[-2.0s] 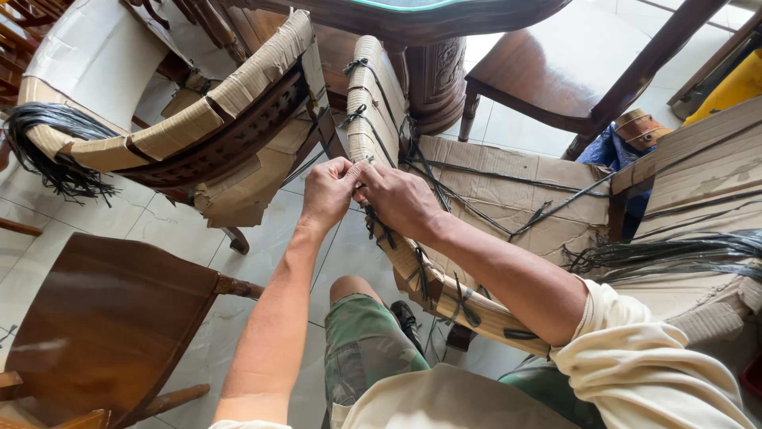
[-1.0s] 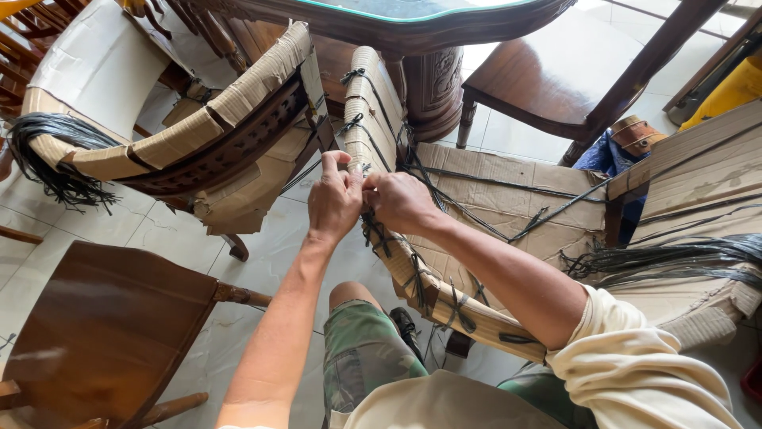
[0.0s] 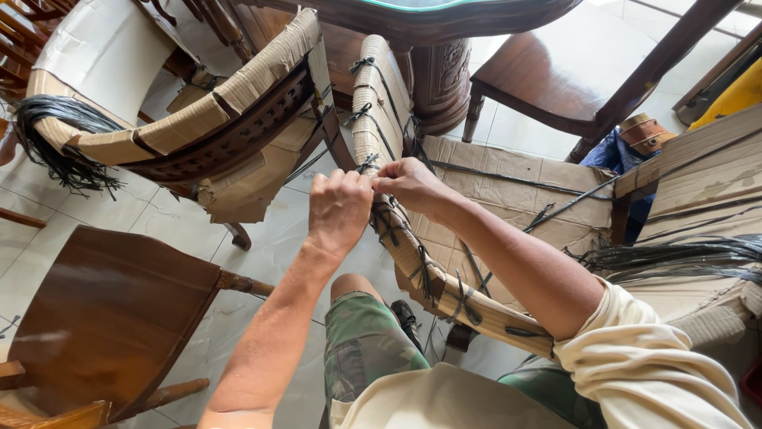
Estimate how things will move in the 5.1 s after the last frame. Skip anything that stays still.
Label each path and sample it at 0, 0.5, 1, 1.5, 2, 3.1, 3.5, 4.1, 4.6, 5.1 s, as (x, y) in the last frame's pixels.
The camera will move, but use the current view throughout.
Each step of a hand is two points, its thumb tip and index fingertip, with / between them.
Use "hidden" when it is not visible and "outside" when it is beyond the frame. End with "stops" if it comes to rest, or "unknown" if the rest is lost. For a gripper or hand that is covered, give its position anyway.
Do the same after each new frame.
black plastic tying string: (373, 186) (363, 190) (372, 189) (371, 189) (383, 187) (368, 175) (361, 169) (359, 164) (363, 163) (364, 171)
left hand: (368, 186)/(361, 190) (345, 199)/(342, 202) (374, 195)/(364, 192) (359, 195)/(352, 215) (369, 181)/(370, 189) (389, 188)/(383, 188) (380, 177)/(375, 178) (371, 174)/(353, 162) (365, 158)/(369, 170) (371, 187)/(355, 167)
right hand: (371, 186)/(370, 191) (372, 183)/(373, 190) (373, 182)/(374, 189) (384, 184)/(385, 185) (403, 184)/(407, 193) (377, 167)/(373, 166) (383, 176)/(380, 175) (376, 176)/(378, 178) stops

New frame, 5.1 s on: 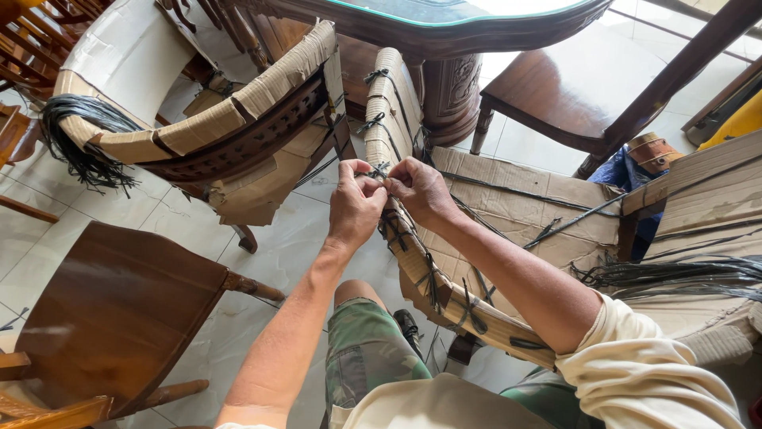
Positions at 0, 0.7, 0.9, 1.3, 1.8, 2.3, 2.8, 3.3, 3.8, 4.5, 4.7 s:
black plastic tying string: (376, 178) (378, 184) (379, 187) (376, 188) (380, 192) (387, 191) (390, 190) (384, 200) stops
left hand: (382, 193)/(368, 172) (384, 197)/(369, 171) (382, 198)/(368, 172) (374, 199)/(364, 171) (378, 200)/(376, 185) (381, 196)/(383, 192) (381, 205)/(382, 198) (370, 211)/(365, 209) (382, 208)/(366, 212) (378, 211)/(371, 218) (377, 210)/(371, 217)
right hand: (387, 186)/(389, 185) (388, 192)/(380, 183) (385, 191)/(382, 186) (376, 191)/(382, 190) (386, 194)/(389, 196) (388, 188)/(388, 198) (390, 189)/(390, 197) (389, 188)/(396, 194) (393, 187)/(395, 196) (395, 192)/(400, 200) (398, 189)/(401, 200)

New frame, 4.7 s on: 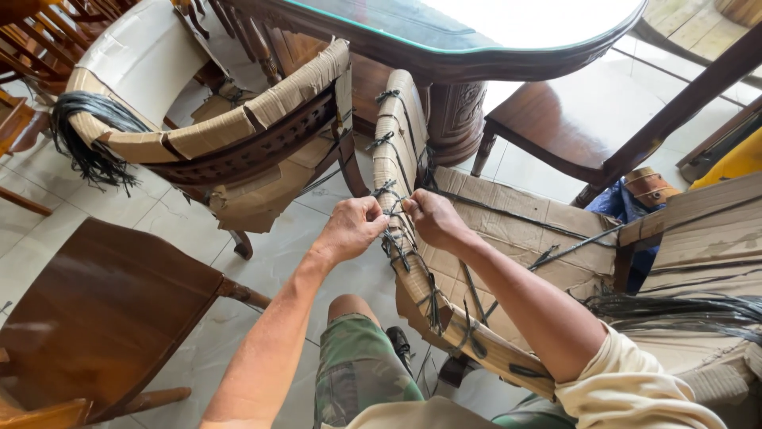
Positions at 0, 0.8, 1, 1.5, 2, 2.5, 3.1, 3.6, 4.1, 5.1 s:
black plastic tying string: (394, 212) (404, 212) (406, 212) (414, 213) stops
black plastic tying string: hidden hidden hidden hidden hidden hidden hidden hidden outside (726, 260)
left hand: (385, 222)/(378, 228) (415, 190)/(424, 217) (452, 193)/(469, 209) (571, 207)/(592, 200) (572, 189)/(570, 203) (569, 189)/(565, 201) (539, 178)/(530, 200) (554, 185)/(542, 203) (557, 191)/(545, 205) (561, 202)/(552, 204)
right hand: (406, 203)/(407, 214) (440, 202)/(437, 201) (470, 205)/(464, 202) (560, 196)/(557, 191) (535, 214)/(539, 176) (521, 217)/(531, 170) (656, 241)/(643, 236) outside outside (753, 270)/(749, 270)

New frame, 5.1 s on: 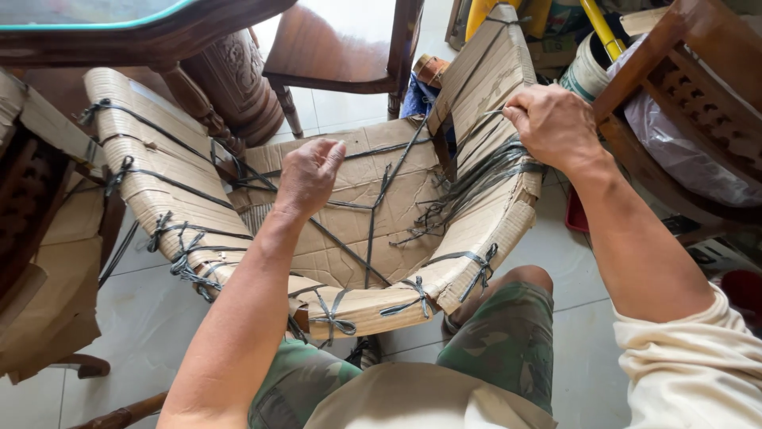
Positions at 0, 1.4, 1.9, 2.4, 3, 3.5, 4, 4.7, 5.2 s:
black plastic tying string: (492, 113) (434, 156) (432, 149) (420, 171) (426, 167) (430, 171) (423, 168) (403, 194) (422, 226)
left hand: (343, 145)/(343, 148) (376, 139)/(373, 118) (408, 160)/(410, 168) (413, 172)/(416, 176) (417, 173)/(417, 174) (418, 177)/(419, 175) (411, 173)/(411, 166) (413, 227)/(414, 226) (420, 229)/(417, 236)
right hand: (510, 111)/(510, 112) (466, 157)/(465, 160) (466, 137)/(463, 138) (430, 173)/(433, 167) (436, 170)/(437, 165) (441, 157)/(444, 181) (433, 148)/(437, 173) (577, 264)/(560, 281) (489, 285)/(486, 290)

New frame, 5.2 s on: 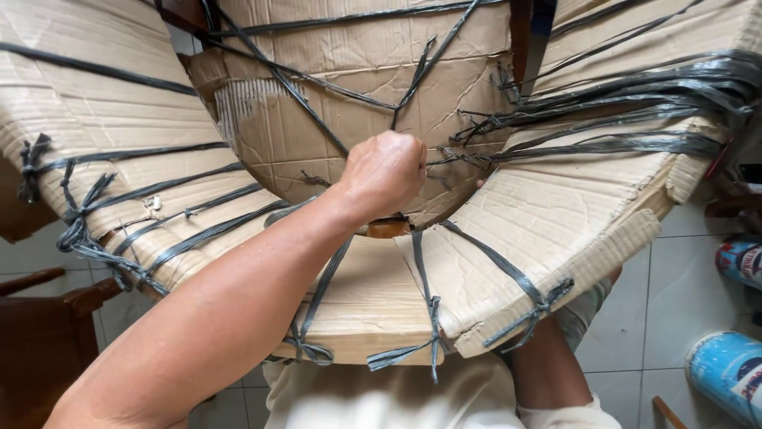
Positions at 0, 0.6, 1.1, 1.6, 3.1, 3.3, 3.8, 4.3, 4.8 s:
black plastic tying string: (424, 164) (448, 195) (620, 286) (652, 324) (620, 292) (629, 279) (637, 270) (595, 254) (586, 254)
left hand: (419, 170)/(415, 176) (451, 201)/(447, 204) (504, 199)/(467, 213) (624, 326)/(648, 286) (593, 303)/(620, 285) (596, 282)/(606, 279) (647, 283)/(647, 278) (630, 233)/(585, 243) (584, 291)/(571, 242)
right hand: (508, 231)/(503, 236) (528, 224)/(516, 236) (709, 320)/(673, 335) (675, 334)/(655, 330) (630, 300)/(619, 321) (644, 301)/(652, 311) (664, 276)/(664, 259) (595, 270)/(608, 271) (608, 263)/(589, 263)

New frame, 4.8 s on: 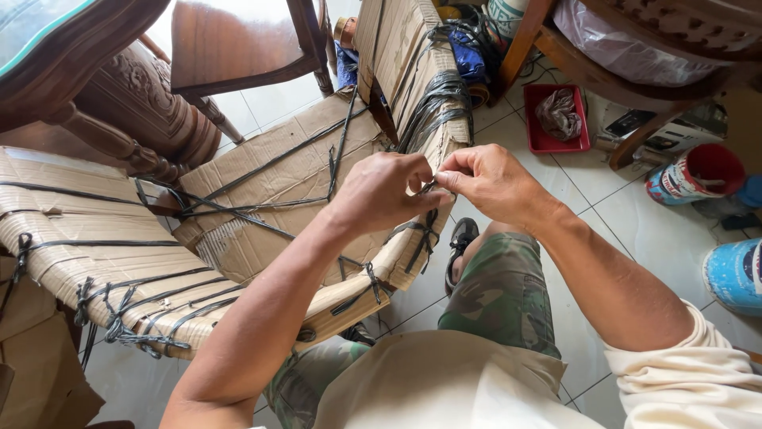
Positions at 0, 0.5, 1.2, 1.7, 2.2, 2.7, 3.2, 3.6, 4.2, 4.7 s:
black plastic tying string: (430, 184) (434, 179) (435, 186) (451, 201) (470, 193) (447, 174) (448, 180) (449, 170) (446, 174) (449, 178)
left hand: (437, 200)/(422, 183) (421, 175)/(419, 196) (425, 188)/(420, 195) (431, 185)/(426, 199) (456, 194)/(455, 187) (452, 194)/(449, 191) (449, 174)/(440, 164) (438, 180)/(428, 138) (439, 186)/(430, 160) (440, 181)/(446, 162)
right hand: (443, 182)/(438, 189) (453, 179)/(454, 181) (439, 170)/(439, 180) (480, 203)/(479, 220) (492, 192)/(490, 202) (461, 179)/(449, 168) (459, 176)/(456, 176) (448, 179)/(456, 170) (449, 173)/(450, 172) (451, 179)/(452, 181)

